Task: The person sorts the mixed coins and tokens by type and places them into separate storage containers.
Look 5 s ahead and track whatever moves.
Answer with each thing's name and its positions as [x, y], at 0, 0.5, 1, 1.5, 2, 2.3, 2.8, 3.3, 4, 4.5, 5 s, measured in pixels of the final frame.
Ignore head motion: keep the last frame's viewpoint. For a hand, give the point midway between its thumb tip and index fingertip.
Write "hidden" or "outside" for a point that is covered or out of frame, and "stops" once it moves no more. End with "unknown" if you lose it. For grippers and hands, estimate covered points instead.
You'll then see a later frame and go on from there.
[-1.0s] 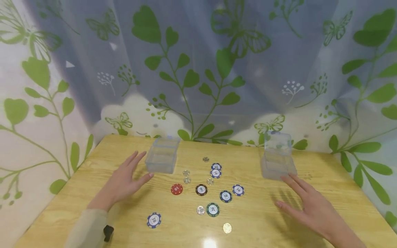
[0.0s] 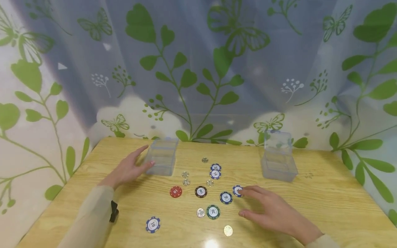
clear plastic box with hinged lid: [161, 157] [161, 157] [164, 160] [164, 160] [164, 160] [164, 160] [164, 160] [164, 160] [168, 161] stops
left hand: [153, 151] [159, 153] [163, 155] unknown
right hand: [236, 197] [220, 202] [207, 203] [199, 207] [199, 208] [200, 209] stops

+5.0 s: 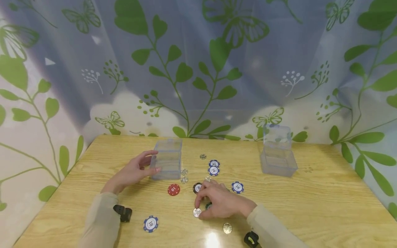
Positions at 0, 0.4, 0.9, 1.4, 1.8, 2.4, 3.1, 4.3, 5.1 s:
silver coin: [197, 213] [196, 213] [196, 212] [196, 210] [196, 207] stops
right hand: [198, 209] [197, 209] [196, 209] [198, 208] [199, 206] [194, 202] stops

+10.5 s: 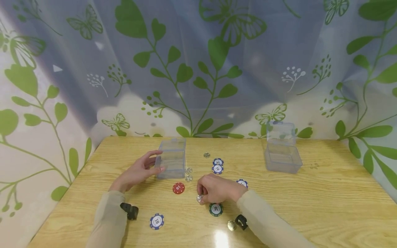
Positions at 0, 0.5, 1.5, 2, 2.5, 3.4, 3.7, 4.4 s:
silver coin: [200, 199] [200, 200] [203, 192] [204, 178] [189, 165] [174, 163] [175, 168] [177, 178]
right hand: [201, 197] [201, 197] [205, 189] [203, 173] [191, 160] [175, 159] [176, 159] [186, 157]

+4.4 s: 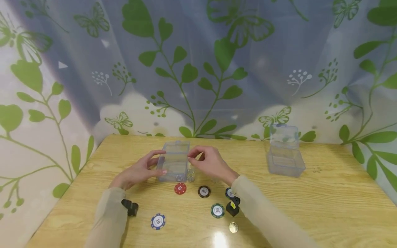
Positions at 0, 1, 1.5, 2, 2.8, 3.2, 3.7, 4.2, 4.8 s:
gold coin: [233, 227] [233, 227] [232, 226] [231, 216] [229, 215] [229, 212] [227, 208] stops
right hand: [188, 157] [214, 189] [228, 223] [229, 213] [230, 211] [231, 210] [227, 205] [225, 204] [229, 205]

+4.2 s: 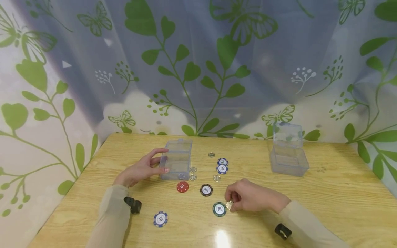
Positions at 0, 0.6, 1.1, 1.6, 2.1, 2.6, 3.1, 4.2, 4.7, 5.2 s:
gold coin: [230, 205] [231, 207] [231, 201] [232, 195] [227, 180] [213, 165] [198, 160] [182, 164] hidden hidden
right hand: [227, 203] [231, 204] [232, 199] [230, 192] [225, 177] [213, 163] [199, 159] [182, 160] [183, 160] [196, 167]

